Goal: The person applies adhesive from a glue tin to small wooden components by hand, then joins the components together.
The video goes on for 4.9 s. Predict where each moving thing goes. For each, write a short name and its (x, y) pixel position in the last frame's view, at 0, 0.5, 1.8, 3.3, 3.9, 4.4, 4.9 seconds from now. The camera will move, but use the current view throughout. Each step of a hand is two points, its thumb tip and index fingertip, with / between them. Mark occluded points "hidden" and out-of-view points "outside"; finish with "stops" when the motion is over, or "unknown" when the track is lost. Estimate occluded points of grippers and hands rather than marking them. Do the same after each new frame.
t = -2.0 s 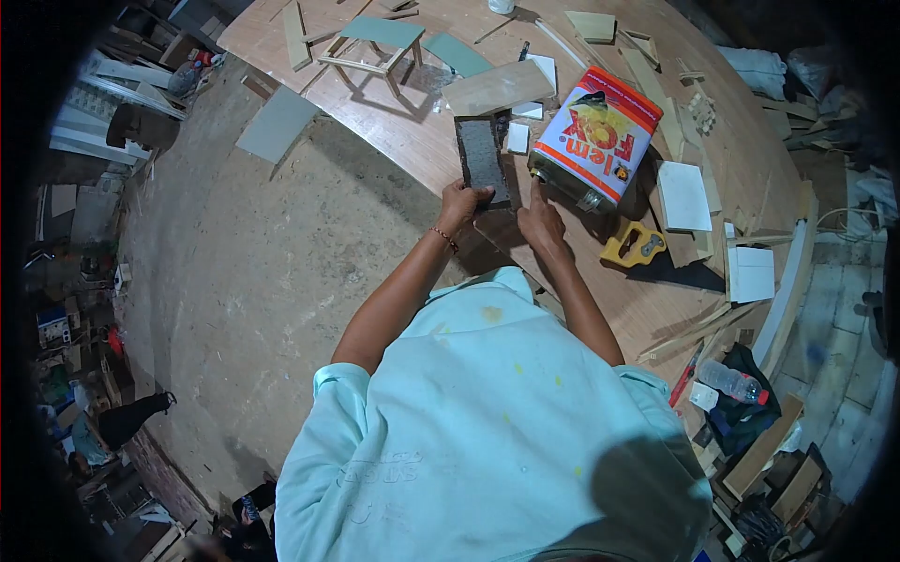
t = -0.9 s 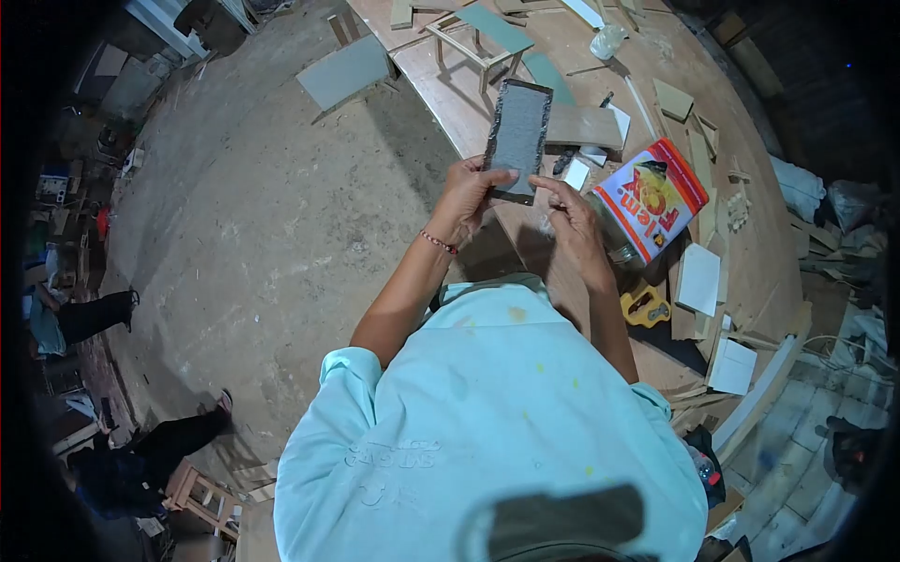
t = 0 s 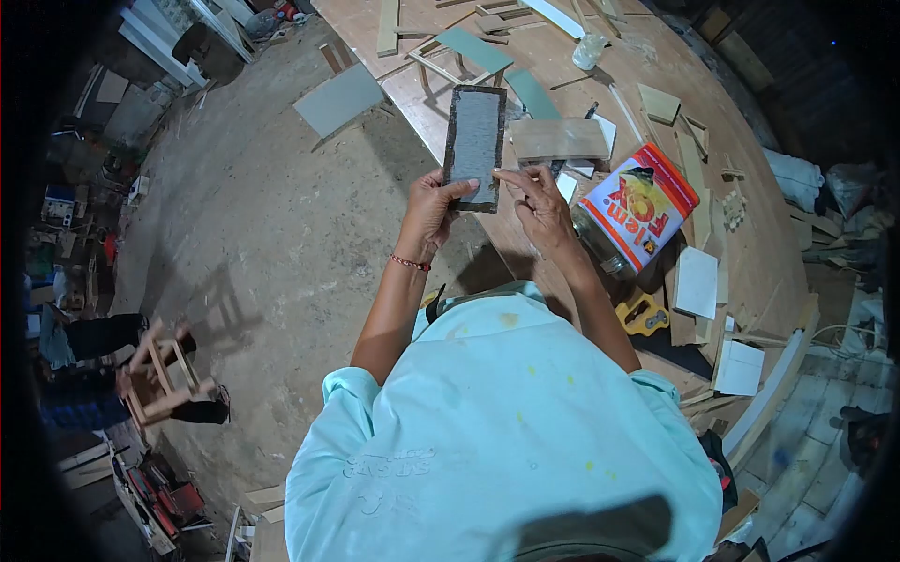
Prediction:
green laminate panel with grey back: (475, 146) (478, 146) (469, 147) (474, 151) (481, 157) (472, 155) (452, 148)
left hand: (476, 183)/(472, 175) (479, 180)/(475, 172) (470, 184)/(467, 176) (466, 185)/(468, 176) (472, 195)/(472, 180) (466, 189)/(467, 177) (458, 181)/(457, 173)
right hand: (525, 207)/(500, 173) (528, 217)/(506, 182) (522, 225)/(492, 199) (520, 190)/(499, 140) (546, 151)/(521, 103) (522, 176)/(496, 130) (516, 203)/(480, 171)

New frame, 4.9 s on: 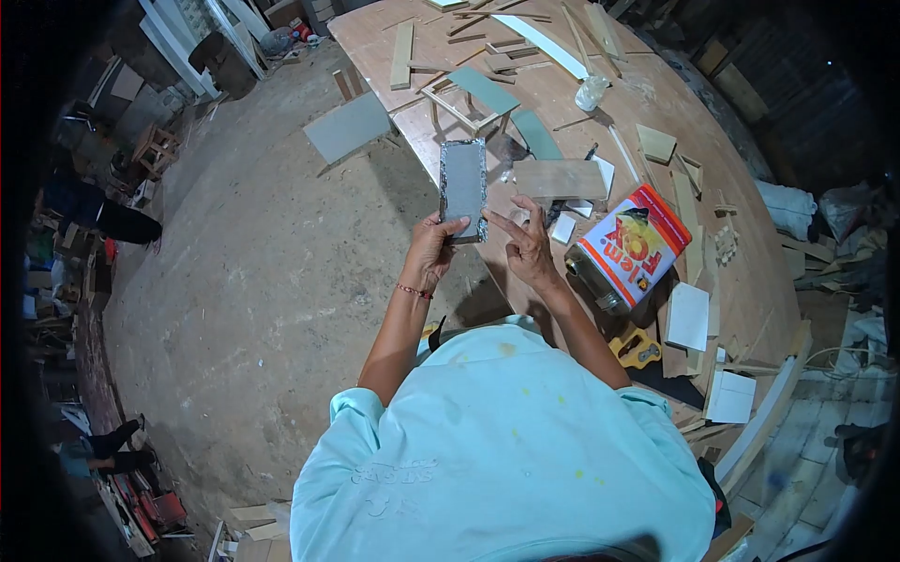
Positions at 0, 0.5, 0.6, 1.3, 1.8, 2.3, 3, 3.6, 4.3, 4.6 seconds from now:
green laminate panel with grey back: (463, 188) (457, 181) (458, 177) (439, 185) (416, 163) (364, 130) (377, 121) (426, 72) (464, 72) (471, 74)
left hand: (466, 220)/(466, 212) (462, 212)/(459, 204) (461, 210)/(458, 202) (445, 211)/(441, 205) (425, 190)/(421, 186) (367, 154)/(366, 151) (379, 136)/(379, 132) (437, 87)/(431, 85) (477, 83)/(477, 86) (482, 84)/(481, 85)
right hand: (519, 242)/(488, 212) (517, 239)/(480, 207) (514, 240)/(473, 212) (498, 269)/(468, 225) (482, 255)/(460, 211) (413, 193)/(379, 155) (410, 171)/(395, 143) (470, 123)/(454, 95) (501, 117)/(486, 84) (510, 118)/(490, 80)

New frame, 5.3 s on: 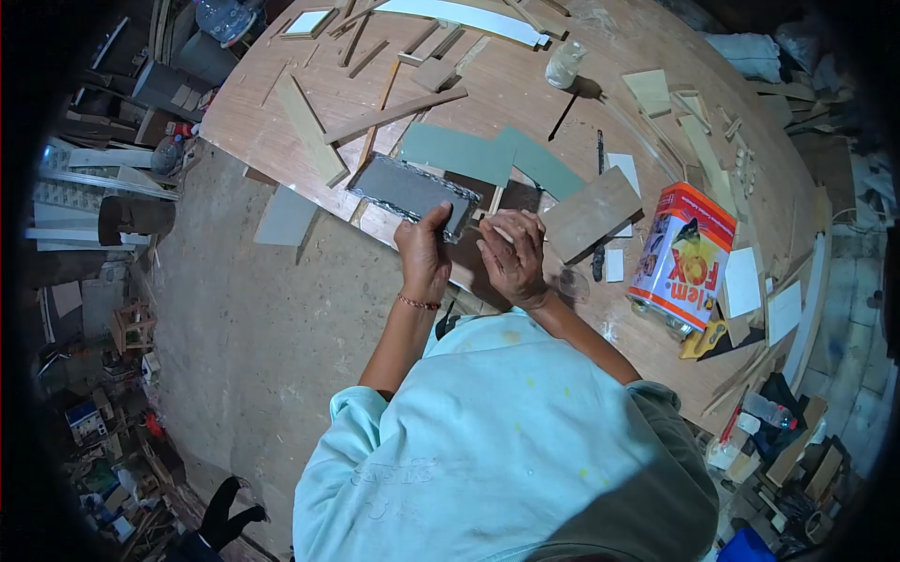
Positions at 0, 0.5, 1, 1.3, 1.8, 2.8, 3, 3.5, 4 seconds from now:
green laminate panel with grey back: (413, 195) (426, 200) (446, 182) (442, 190) (444, 201) (441, 195) stops
left hand: (444, 205)/(438, 199) (460, 214)/(457, 222) (384, 188)/(373, 168) (383, 192)/(382, 186) (388, 191)/(389, 189) (388, 186)/(385, 188) stops
right hand: (487, 242)/(484, 219) (487, 232)/(480, 214) (501, 205)/(526, 174) (490, 216)/(512, 194) (499, 218)/(511, 210) (495, 212)/(507, 203) stops

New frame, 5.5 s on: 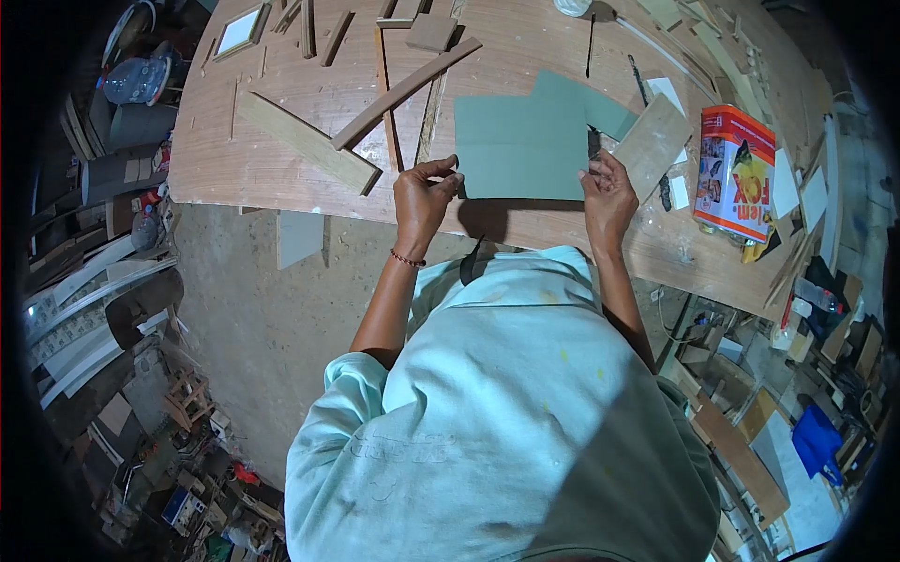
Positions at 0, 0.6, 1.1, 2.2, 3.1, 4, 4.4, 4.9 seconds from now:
left hand: (458, 175)/(453, 160) (461, 177)/(453, 162) (469, 177)/(482, 142) (491, 175)/(498, 165) (476, 180)/(486, 166) (464, 167)/(456, 149) stops
right hand: (582, 174)/(600, 153) (580, 172)/(605, 148) (581, 177)/(615, 150) (527, 134)/(543, 92) (495, 137)/(525, 91) (465, 119)/(487, 73) (470, 113)/(482, 58) (470, 114)/(487, 59)

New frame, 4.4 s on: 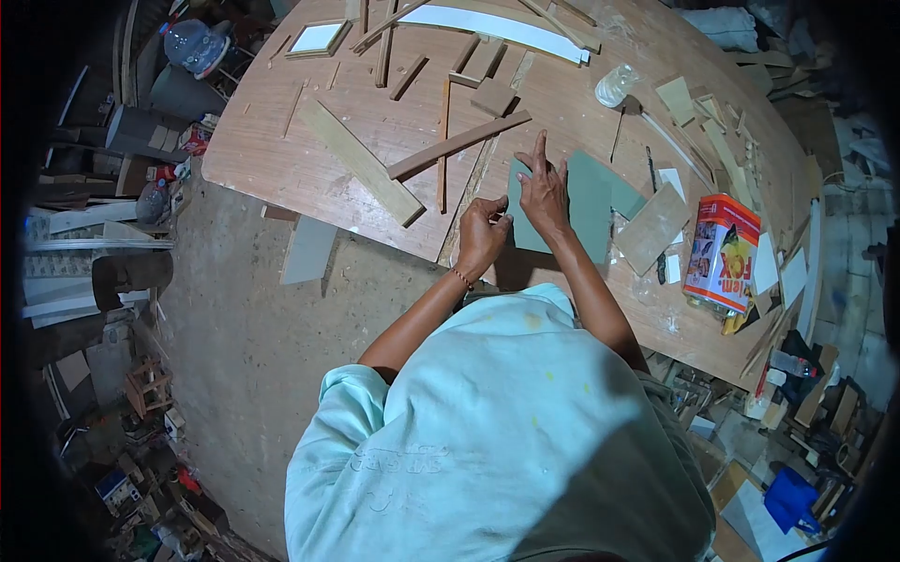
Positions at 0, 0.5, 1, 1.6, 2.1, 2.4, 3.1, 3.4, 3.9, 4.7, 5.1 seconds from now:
green laminate panel with grey back: (561, 230) (562, 232) (562, 236) (560, 236) (559, 232) (562, 231) (572, 240) (563, 241) (586, 250) stops
small wooden table frame with green top panel: (561, 187) (561, 188) (562, 192) (562, 193) (562, 193) (562, 191) (558, 199) (542, 204) (543, 240) stops
left hand: (508, 217)/(504, 201) (510, 217)/(504, 202) (510, 219)/(504, 209) (508, 218)/(499, 209) (509, 219)/(500, 208) (514, 221)/(506, 210) (550, 216)/(533, 170) (563, 227)/(527, 177) (572, 244)/(511, 206) (578, 225)/(564, 189) (579, 226)/(566, 189)
right hand: (524, 174)/(548, 131) (523, 175)/(551, 133) (515, 176)/(540, 137) (542, 185)/(582, 154) (606, 204)/(640, 189) (605, 212)/(638, 192) (591, 201)/(614, 169) (583, 195)/(603, 161) (617, 199)/(609, 192) (608, 189)/(604, 179) (605, 190)/(610, 181)

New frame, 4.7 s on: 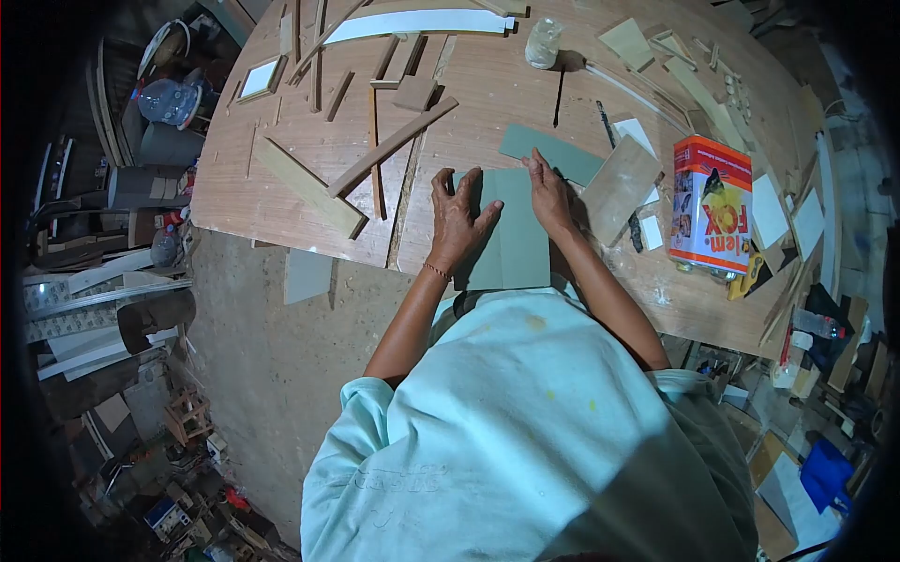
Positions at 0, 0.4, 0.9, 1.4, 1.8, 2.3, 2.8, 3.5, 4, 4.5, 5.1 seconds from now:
green laminate panel with grey back: (523, 228) (523, 227) (524, 230) (524, 230) (524, 231) (525, 232) (525, 232) (526, 232) (522, 223) (522, 202) (517, 199)
small wooden table frame with green top panel: (477, 229) (478, 228) (478, 231) (478, 231) (479, 233) (479, 233) (478, 233) (477, 234) (474, 223) (475, 202) (471, 203)
left hand: (499, 206)/(476, 172) (501, 207)/(479, 171) (490, 207)/(455, 166) (495, 214)/(443, 170) (496, 215)/(458, 173) (510, 263)/(487, 205) (509, 291)/(490, 209) (501, 290)/(492, 220) (483, 274)/(502, 242) (481, 182)/(463, 146) (485, 184)/(471, 144)
right hand: (531, 158)/(536, 148) (528, 160)/(542, 148) (539, 164)/(569, 142) (535, 164)/(565, 144) (515, 171)/(561, 139) (508, 174)/(550, 138) unknown

